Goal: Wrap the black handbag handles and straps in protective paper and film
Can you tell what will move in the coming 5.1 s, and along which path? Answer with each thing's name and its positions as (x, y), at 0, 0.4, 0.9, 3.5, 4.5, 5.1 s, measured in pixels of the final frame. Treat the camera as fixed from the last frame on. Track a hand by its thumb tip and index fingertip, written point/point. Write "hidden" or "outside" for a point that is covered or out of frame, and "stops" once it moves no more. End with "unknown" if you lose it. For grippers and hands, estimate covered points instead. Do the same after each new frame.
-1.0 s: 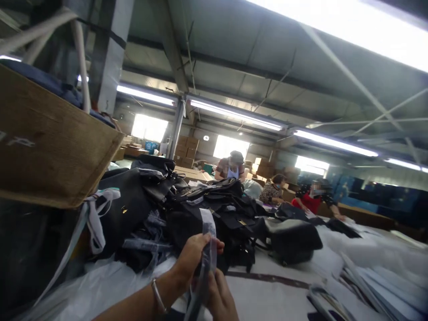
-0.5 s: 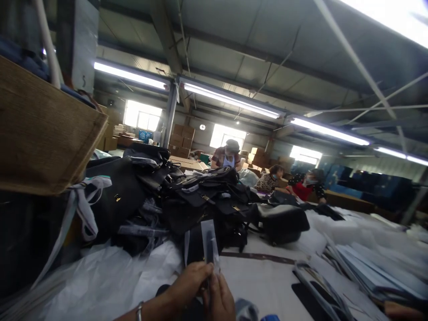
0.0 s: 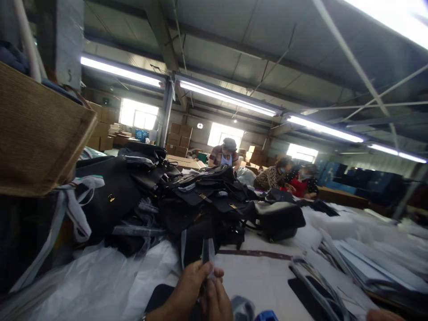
clear plastic handle sleeve: (209, 260) (185, 273) (179, 256) hidden (221, 271) (221, 271)
left hand: (214, 259)/(218, 273) (203, 217)/(209, 226) (179, 162)/(186, 164) unknown

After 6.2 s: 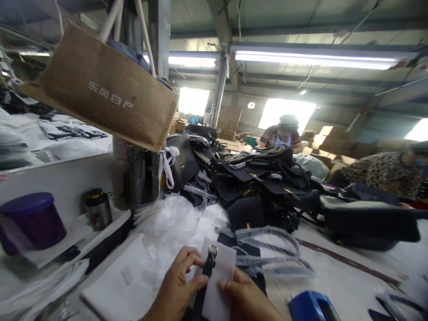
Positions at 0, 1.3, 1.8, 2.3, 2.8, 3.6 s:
black buckle strap: (209, 266) (211, 262) (215, 266) (216, 263) (220, 264) hidden
left hand: (207, 277)/(207, 271) (218, 273)/(220, 264) (218, 278)/(221, 271) (216, 264)/(222, 263) (220, 264)/(222, 276) (220, 270)/(223, 287)
right hand: (219, 289)/(212, 267) (212, 263)/(220, 245) (219, 248)/(219, 248) (223, 247)/(223, 250) (228, 284)/(219, 261) (225, 257)/(228, 268)

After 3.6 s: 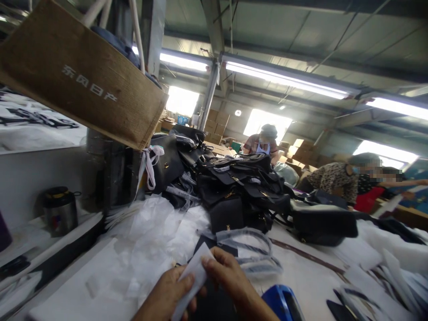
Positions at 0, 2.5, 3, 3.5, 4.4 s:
white protective paper sheet: (194, 278) (199, 284) (200, 284) (202, 284) (203, 271)
left hand: (199, 271)/(201, 288) (210, 285)/(203, 287) unknown
right hand: (204, 258)/(206, 269) outside outside unknown

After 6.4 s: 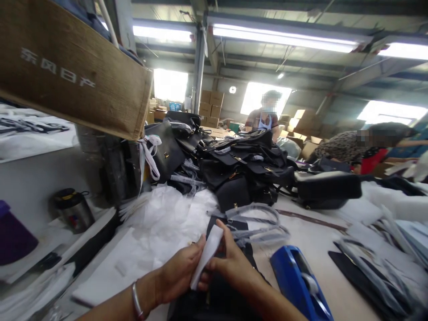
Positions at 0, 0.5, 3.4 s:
left hand: (209, 235)/(221, 256) (208, 239)/(217, 251) (216, 264)/(214, 274)
right hand: (210, 266)/(217, 222) (203, 257)/(214, 216) (244, 295)/(241, 302)

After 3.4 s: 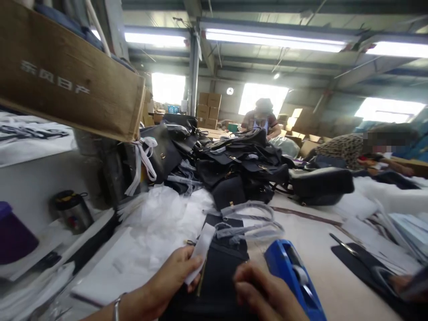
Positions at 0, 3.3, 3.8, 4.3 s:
white protective paper sheet: (200, 251) (186, 260) stops
left hand: (208, 256)/(206, 265) outside unknown

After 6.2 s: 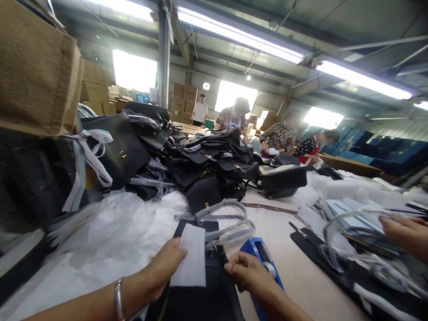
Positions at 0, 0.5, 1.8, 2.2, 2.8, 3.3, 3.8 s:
white protective paper sheet: (190, 256) (224, 256) (245, 259) (251, 261) (254, 267) (258, 266) (249, 254)
black buckle strap: (223, 259) (231, 251) (252, 255) (251, 253) (252, 254) (258, 258) (251, 249)
left hand: (192, 255)/(195, 249) (229, 255)/(233, 246) (251, 263)/(255, 259) (254, 260)/(256, 260) (254, 265)/(261, 268) (258, 271)/(267, 271) (265, 267)/(270, 270)
right hand: (225, 266)/(232, 271) (233, 257)/(238, 266) (256, 239)/(252, 239) (256, 238)/(252, 239) (261, 240)/(256, 243) (265, 255)/(250, 239) (256, 247)/(245, 237)

